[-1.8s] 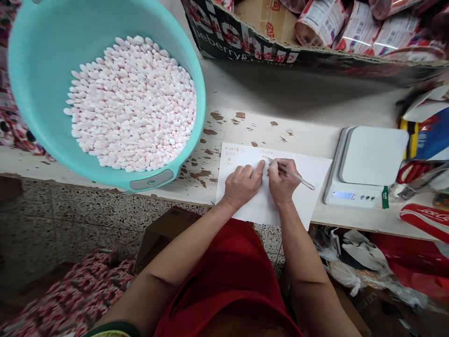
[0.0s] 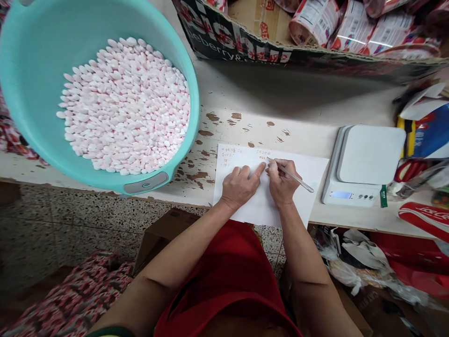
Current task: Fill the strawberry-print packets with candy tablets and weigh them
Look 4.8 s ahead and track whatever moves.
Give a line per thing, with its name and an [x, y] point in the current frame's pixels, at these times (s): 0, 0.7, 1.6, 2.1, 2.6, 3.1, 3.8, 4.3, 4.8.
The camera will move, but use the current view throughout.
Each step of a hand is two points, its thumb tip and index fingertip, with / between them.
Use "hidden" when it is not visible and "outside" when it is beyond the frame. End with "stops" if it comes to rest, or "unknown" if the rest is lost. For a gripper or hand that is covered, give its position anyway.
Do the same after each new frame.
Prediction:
clear ballpoint pen: [291, 175] [293, 175] [295, 175] [295, 175] [294, 176] [294, 175] [295, 175] [295, 177] [305, 178]
right hand: [273, 162]/[273, 163] [274, 164]/[274, 165] [277, 162]/[276, 163] [276, 163]/[276, 164] [277, 163]/[276, 164] [276, 164]/[276, 166] [277, 164]/[276, 166] [278, 165]/[278, 167] [287, 163]/[288, 161]

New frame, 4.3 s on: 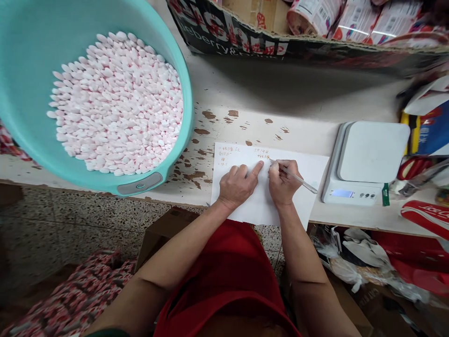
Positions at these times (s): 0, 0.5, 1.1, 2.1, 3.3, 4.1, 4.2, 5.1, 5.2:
clear ballpoint pen: [294, 176] [304, 176] [300, 175] [300, 173] [303, 174] [299, 182] [284, 182] [276, 181] [280, 178]
left hand: [252, 173]/[260, 161] [256, 173]/[270, 161] [256, 173]/[268, 162] [256, 173]/[268, 162] [256, 173]/[268, 163] [253, 179]/[250, 163] stops
right hand: [276, 163]/[276, 165] [285, 161]/[287, 159] [280, 160]/[281, 163] [281, 161]/[281, 165] [284, 162]/[284, 166] [276, 167]/[280, 165] [267, 169]/[270, 167] [260, 168]/[265, 164] [261, 168]/[264, 166]

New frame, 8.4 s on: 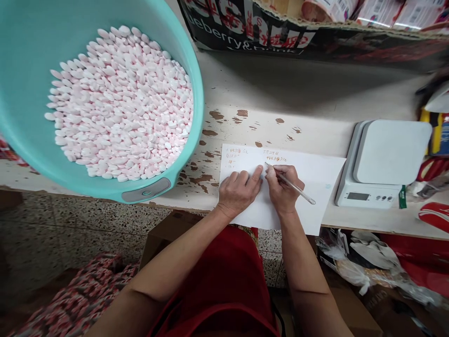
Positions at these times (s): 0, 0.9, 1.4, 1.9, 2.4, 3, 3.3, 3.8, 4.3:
clear ballpoint pen: [290, 183] [293, 184] [296, 184] [291, 184] [301, 184] [298, 180] stops
left hand: [258, 181]/[260, 166] [258, 181]/[260, 166] [258, 182]/[259, 166] [258, 181]/[260, 166] [254, 182]/[270, 171] [253, 181]/[265, 169] stops
right hand: [271, 169]/[273, 170] [274, 169]/[275, 171] [274, 169]/[277, 172] [271, 170]/[273, 172] [283, 169]/[286, 166] [276, 167]/[278, 169] stops

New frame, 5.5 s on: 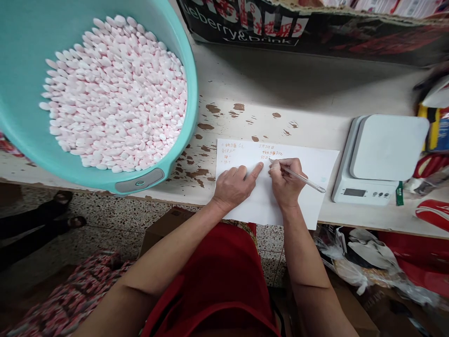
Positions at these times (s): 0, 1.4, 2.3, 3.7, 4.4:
clear ballpoint pen: [297, 175] [303, 180] [290, 180] stops
right hand: [276, 162]/[277, 166] [280, 163]/[282, 165] [269, 166]/[271, 169] stops

